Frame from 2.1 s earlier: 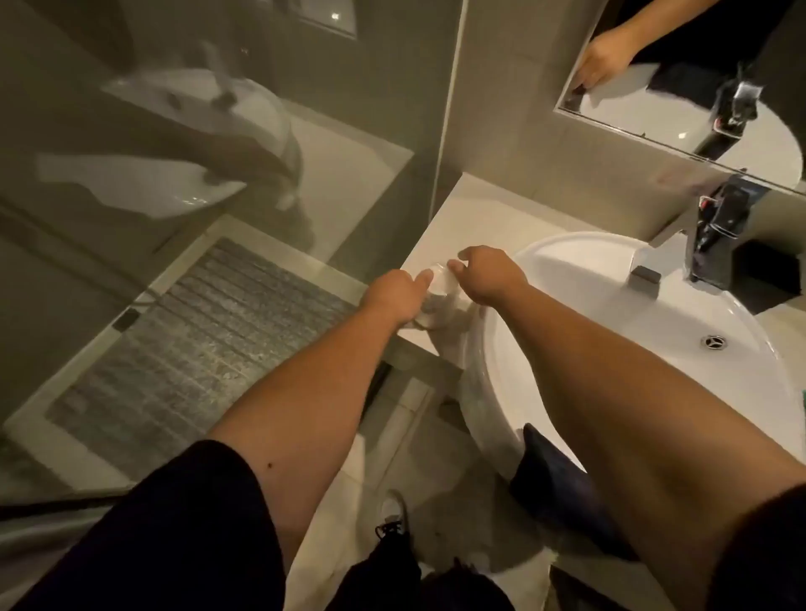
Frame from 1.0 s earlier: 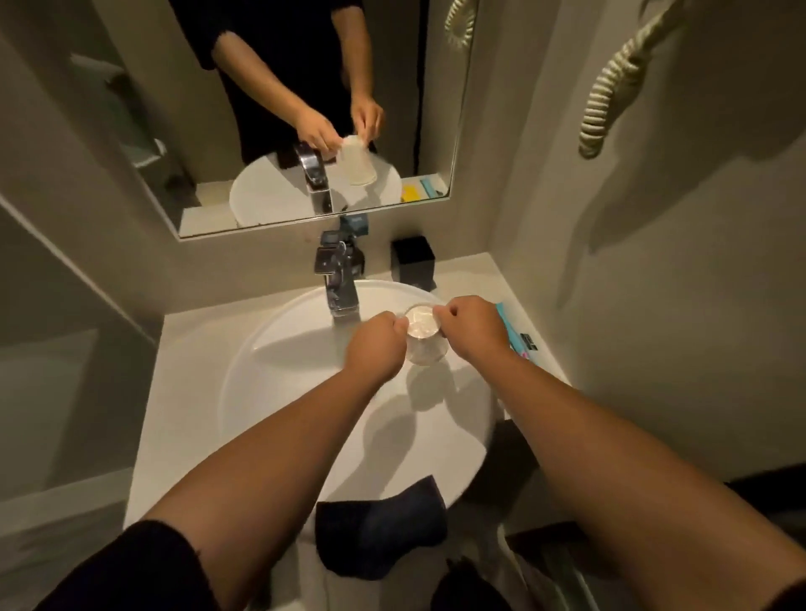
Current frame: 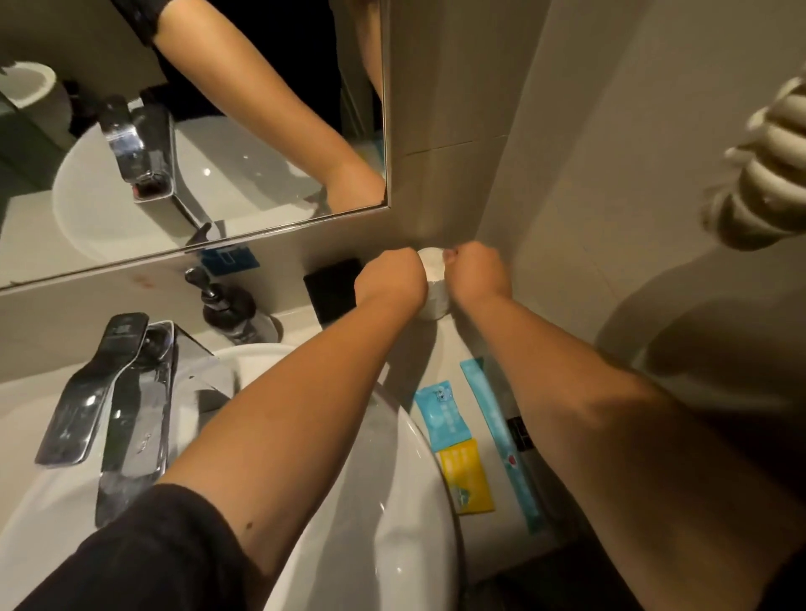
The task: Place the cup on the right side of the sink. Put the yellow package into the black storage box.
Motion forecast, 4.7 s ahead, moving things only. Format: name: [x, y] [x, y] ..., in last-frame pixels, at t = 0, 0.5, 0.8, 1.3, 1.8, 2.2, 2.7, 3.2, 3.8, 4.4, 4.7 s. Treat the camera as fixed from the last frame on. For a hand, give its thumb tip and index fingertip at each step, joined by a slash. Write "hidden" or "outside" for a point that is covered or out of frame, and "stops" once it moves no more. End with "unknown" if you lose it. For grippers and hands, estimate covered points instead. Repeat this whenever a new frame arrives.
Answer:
small yellow packet: [465, 476] [465, 476] [456, 467] [439, 425] [427, 378] [355, 300] [331, 287] [332, 299] [324, 297] [316, 302] [307, 305]
small blue packet: [442, 415] [442, 415] [442, 415] [442, 415] [422, 337] [353, 258] hidden hidden hidden [317, 287] [312, 291]
left hand: [400, 281]/[403, 280] [410, 358]/[401, 353] [396, 401]/[393, 366] [394, 401]/[393, 373] [396, 348]/[391, 319] [339, 267]/[344, 268] [315, 266]/[316, 262] [312, 284]/[313, 285] [312, 285]/[304, 271] [303, 291]/[290, 284] [349, 371]/[340, 341]
right hand: [455, 254]/[457, 264] [485, 350]/[480, 369] [446, 474]/[470, 454] [435, 417]/[453, 405] [426, 374]/[440, 363] [364, 281]/[353, 251] [341, 267]/[339, 267] [352, 281]/[353, 279] [344, 273]/[353, 266] [335, 274]/[354, 277] [441, 312]/[446, 332]

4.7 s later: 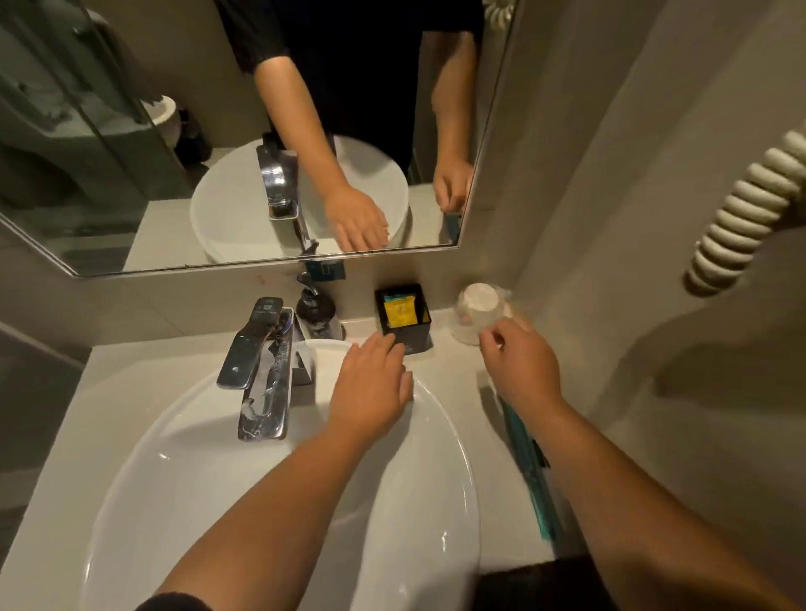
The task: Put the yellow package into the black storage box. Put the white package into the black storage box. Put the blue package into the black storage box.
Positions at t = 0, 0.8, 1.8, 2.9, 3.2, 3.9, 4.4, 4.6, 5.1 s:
white package with black label: hidden [537, 446] [431, 264] [400, 298] [402, 297] [401, 300] [401, 300] [401, 300] hidden
long blue package: [529, 464] [529, 464] [529, 464] [529, 464] [529, 464] [518, 436] [507, 415] [454, 308] [399, 258]
left hand: [407, 370]/[400, 346] [401, 398]/[393, 355] [417, 284]/[425, 287] [385, 302]/[385, 306] [382, 306]/[373, 298] [388, 375]/[369, 340] [386, 375]/[369, 339] [386, 379]/[377, 376] [387, 265]/[391, 267]
right hand: [488, 332]/[490, 349] [528, 472]/[543, 452] [421, 274]/[437, 283] [410, 286]/[408, 299] [414, 286]/[414, 289] [531, 466]/[540, 436] [512, 409]/[517, 428] [465, 309]/[467, 328] [408, 268]/[407, 280]

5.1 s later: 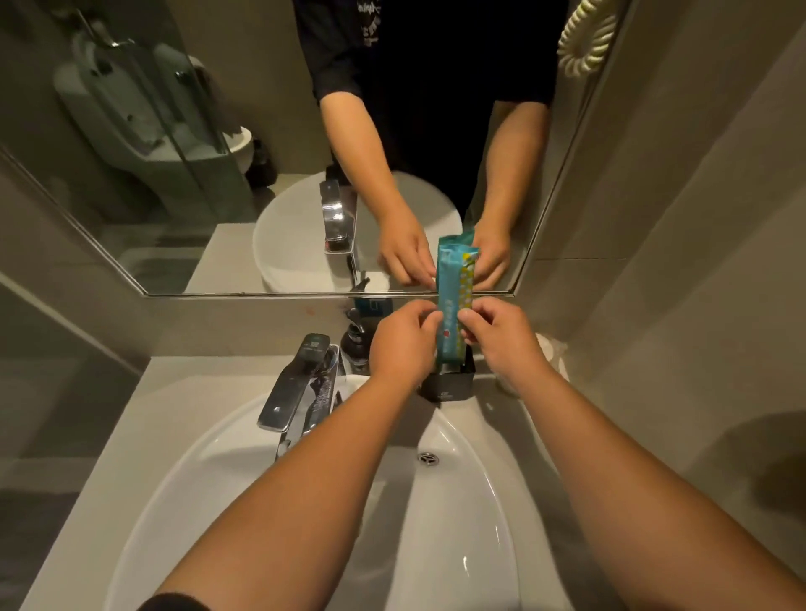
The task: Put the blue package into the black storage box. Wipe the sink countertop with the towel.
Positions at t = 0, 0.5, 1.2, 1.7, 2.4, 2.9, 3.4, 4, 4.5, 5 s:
long blue package: [453, 306] [456, 328] [445, 331] stops
dark navy towel: hidden hidden hidden outside outside outside outside outside [49, 499] [183, 375]
left hand: [438, 309]/[441, 310] [437, 341]/[438, 346] [421, 476]/[405, 460] outside outside outside unknown
right hand: [459, 314]/[458, 326] [460, 344]/[461, 351] [461, 447]/[462, 429] outside outside outside outside outside [221, 462]/[248, 451] [242, 476]/[262, 425]

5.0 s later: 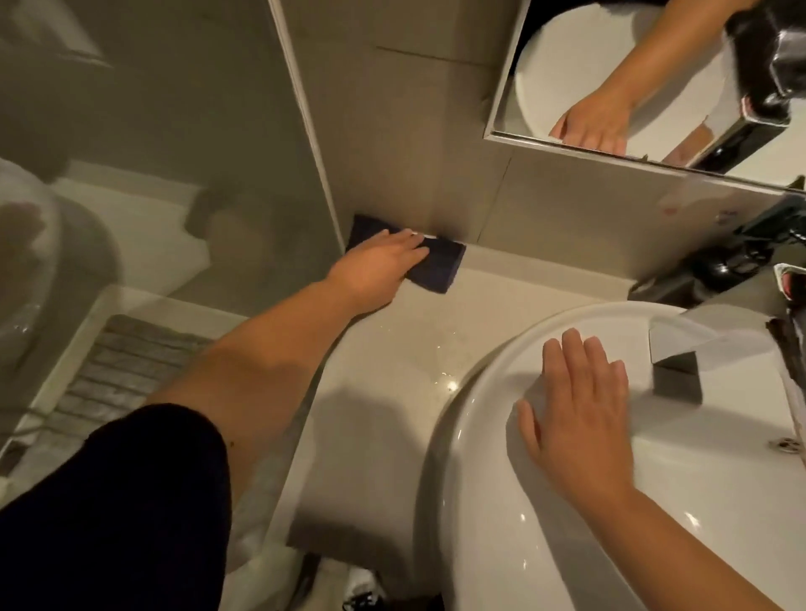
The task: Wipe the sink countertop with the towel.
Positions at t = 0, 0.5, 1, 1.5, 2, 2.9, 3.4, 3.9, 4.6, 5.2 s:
dark navy towel: [413, 256] [389, 279] [335, 515] outside [279, 383] [440, 337] [370, 520] outside hidden hidden
left hand: [396, 267]/[422, 243] [384, 293]/[401, 263] [337, 544]/[353, 489] outside/[426, 582] [274, 383]/[293, 366] [440, 357]/[467, 332] [391, 554]/[411, 508] outside unknown
right hand: [531, 402]/[557, 347] [533, 406]/[558, 345] [542, 413]/[556, 342] [540, 420]/[559, 344] [538, 420]/[559, 343] [540, 419]/[558, 345] [535, 421]/[557, 341] [558, 564]/[555, 501] unknown

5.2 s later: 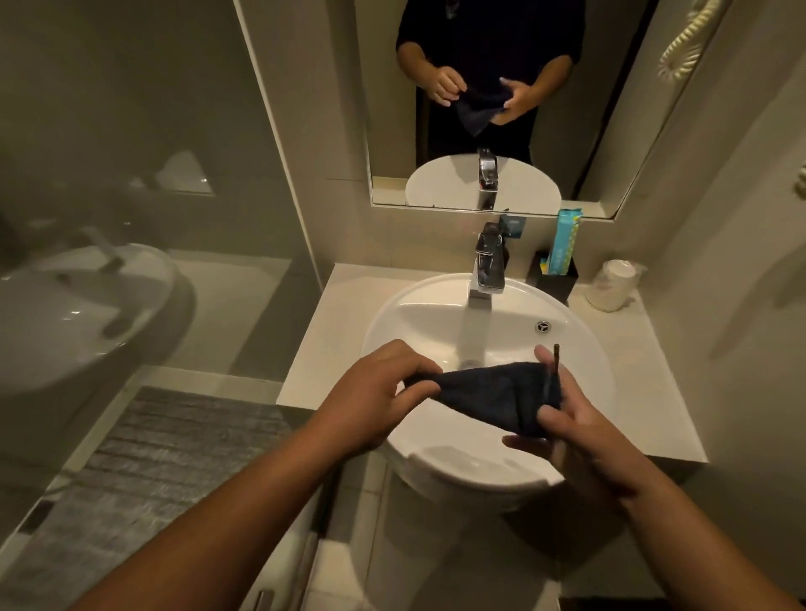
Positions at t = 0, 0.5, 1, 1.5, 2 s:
dark navy towel: [497, 394] [516, 434] [479, 514] [473, 497] [479, 478]
left hand: [435, 380]/[442, 373] [464, 422]/[487, 403] [432, 476]/[450, 452] [435, 453]/[434, 450] [438, 436]/[434, 432]
right hand: [534, 419]/[527, 341] [527, 440]/[535, 375] [545, 522]/[548, 517] [522, 482]/[524, 482] [521, 457]/[528, 452]

